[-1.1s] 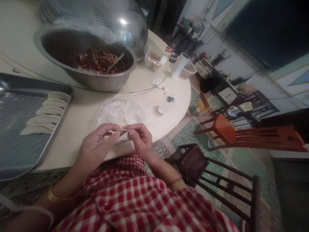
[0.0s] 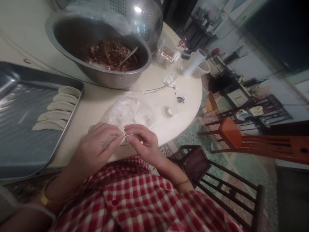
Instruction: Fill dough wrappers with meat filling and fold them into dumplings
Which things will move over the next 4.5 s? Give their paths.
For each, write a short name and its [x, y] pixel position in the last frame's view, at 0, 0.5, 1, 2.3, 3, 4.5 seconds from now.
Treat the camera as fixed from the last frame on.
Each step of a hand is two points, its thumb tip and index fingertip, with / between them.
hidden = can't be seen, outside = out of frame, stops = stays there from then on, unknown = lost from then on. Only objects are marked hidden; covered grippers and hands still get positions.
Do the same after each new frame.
folded dough dumpling: [124, 138] [123, 140] [123, 136] [118, 140] [115, 140] [115, 138]
left hand: [120, 136]/[122, 139] [120, 134]/[119, 138] [117, 137]/[119, 136] [113, 138]/[114, 140] [110, 137]/[113, 141] [111, 137]/[112, 137]
right hand: [127, 138]/[124, 136] [123, 142]/[123, 138] [127, 136]/[121, 133] [123, 138]/[117, 136] [118, 140]/[112, 136] [118, 138]/[109, 134]

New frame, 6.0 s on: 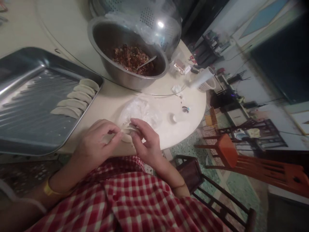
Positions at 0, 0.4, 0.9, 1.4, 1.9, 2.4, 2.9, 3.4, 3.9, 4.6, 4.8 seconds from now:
folded dough dumpling: [127, 135] [127, 134] [130, 135] [139, 134] [138, 134] [138, 135] [138, 136] [140, 137] [140, 136] [143, 138] [143, 136]
left hand: [120, 131]/[118, 135] [123, 131]/[124, 133] [131, 135]/[132, 130] [133, 134]/[134, 131] [133, 133]/[134, 131] [135, 136]/[137, 135] [135, 133]/[137, 129] [137, 134]/[138, 132] [137, 138]/[140, 136] [136, 133]/[138, 131] [136, 133]/[139, 132]
right hand: [133, 133]/[129, 121] [132, 135]/[127, 122] [134, 139]/[130, 116] [144, 136]/[140, 129] [148, 134]/[144, 135] [147, 135]/[140, 135] [145, 140]/[137, 136] [150, 135]/[146, 136] [149, 132]/[144, 135] [152, 140]/[149, 132] [146, 139]/[147, 133]

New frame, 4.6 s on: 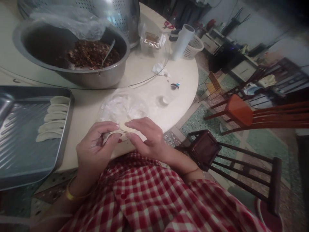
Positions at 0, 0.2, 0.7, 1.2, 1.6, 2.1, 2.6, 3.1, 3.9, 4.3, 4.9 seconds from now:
folded dough dumpling: [122, 135] [123, 133] [124, 132] [123, 132] [123, 133] [132, 138] [132, 138] [130, 137] [132, 137] [131, 135] [129, 136]
left hand: [117, 133]/[117, 130] [117, 132]/[117, 130] [120, 133]/[120, 130] [118, 131]/[120, 129] [118, 131]/[119, 128] [130, 139]/[136, 135] [131, 140]/[136, 138] [130, 138]/[132, 131] [125, 136]/[130, 133] [121, 136]/[122, 130] [118, 138]/[119, 134]
right hand: [128, 135]/[122, 127] [125, 135]/[125, 129] [126, 132]/[125, 130] [126, 133]/[122, 130] [128, 132]/[122, 129] [131, 111]/[106, 115] [134, 110]/[111, 119] [137, 110]/[113, 116] [134, 118]/[121, 113] [138, 117]/[126, 111] [140, 117]/[129, 111]

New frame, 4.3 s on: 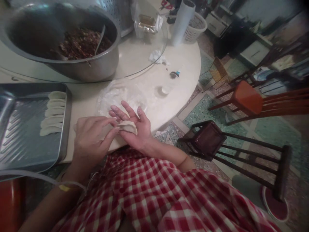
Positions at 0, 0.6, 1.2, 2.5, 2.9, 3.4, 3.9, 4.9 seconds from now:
folded dough dumpling: [128, 126] [127, 127] [127, 128] [129, 127] [126, 129] [121, 130] [122, 131] [124, 133]
left hand: [118, 127]/[118, 121] [115, 129]/[115, 125] [115, 128]/[119, 129] [118, 129]/[118, 128] [116, 130]/[117, 133] [112, 131]/[113, 133] [115, 130]/[116, 132] [119, 132]/[123, 131]
right hand: [135, 108]/[121, 102] [137, 108]/[125, 102] [135, 109]/[122, 103] [138, 108]/[125, 102] [135, 110]/[122, 103] [129, 111]/[116, 105] [127, 112]/[114, 107] [124, 114]/[111, 108]

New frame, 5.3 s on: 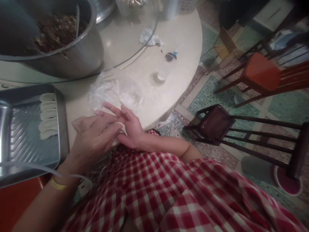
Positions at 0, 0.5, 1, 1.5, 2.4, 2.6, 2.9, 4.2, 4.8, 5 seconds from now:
folded dough dumpling: [122, 128] [121, 128] [119, 127] [107, 132] [36, 165] [33, 155] [44, 146] [60, 146] stops
left hand: [120, 129]/[119, 131] [120, 130]/[123, 131] [118, 132]/[119, 121] [98, 134]/[100, 134] [28, 168]/[37, 156] [20, 162]/[40, 153] [33, 150]/[50, 145] [51, 150]/[52, 155] [49, 147]/[52, 150] [48, 145]/[50, 150]
right hand: [118, 107]/[101, 103] [120, 106]/[101, 105] [123, 105]/[104, 100] [117, 105]/[95, 103] [50, 115]/[27, 122] [76, 95]/[53, 95] [88, 89]/[64, 86] [106, 86]/[84, 80] [122, 90]/[100, 82] [136, 90]/[118, 83]

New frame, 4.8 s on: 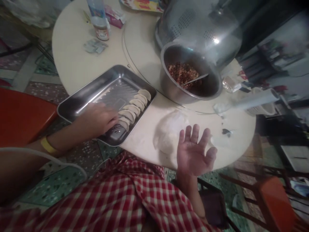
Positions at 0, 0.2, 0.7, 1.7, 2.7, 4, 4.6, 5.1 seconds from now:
left hand: [117, 119]/[113, 120] [118, 118]/[112, 119] [122, 119]/[121, 119] [127, 112]/[125, 112] [113, 72]/[115, 62] unknown
right hand: [215, 146]/[208, 131] [221, 153]/[215, 139] [230, 167]/[224, 152] [223, 159]/[217, 146] [235, 174]/[232, 158] outside [187, 138]/[182, 134] [174, 136]/[171, 137]

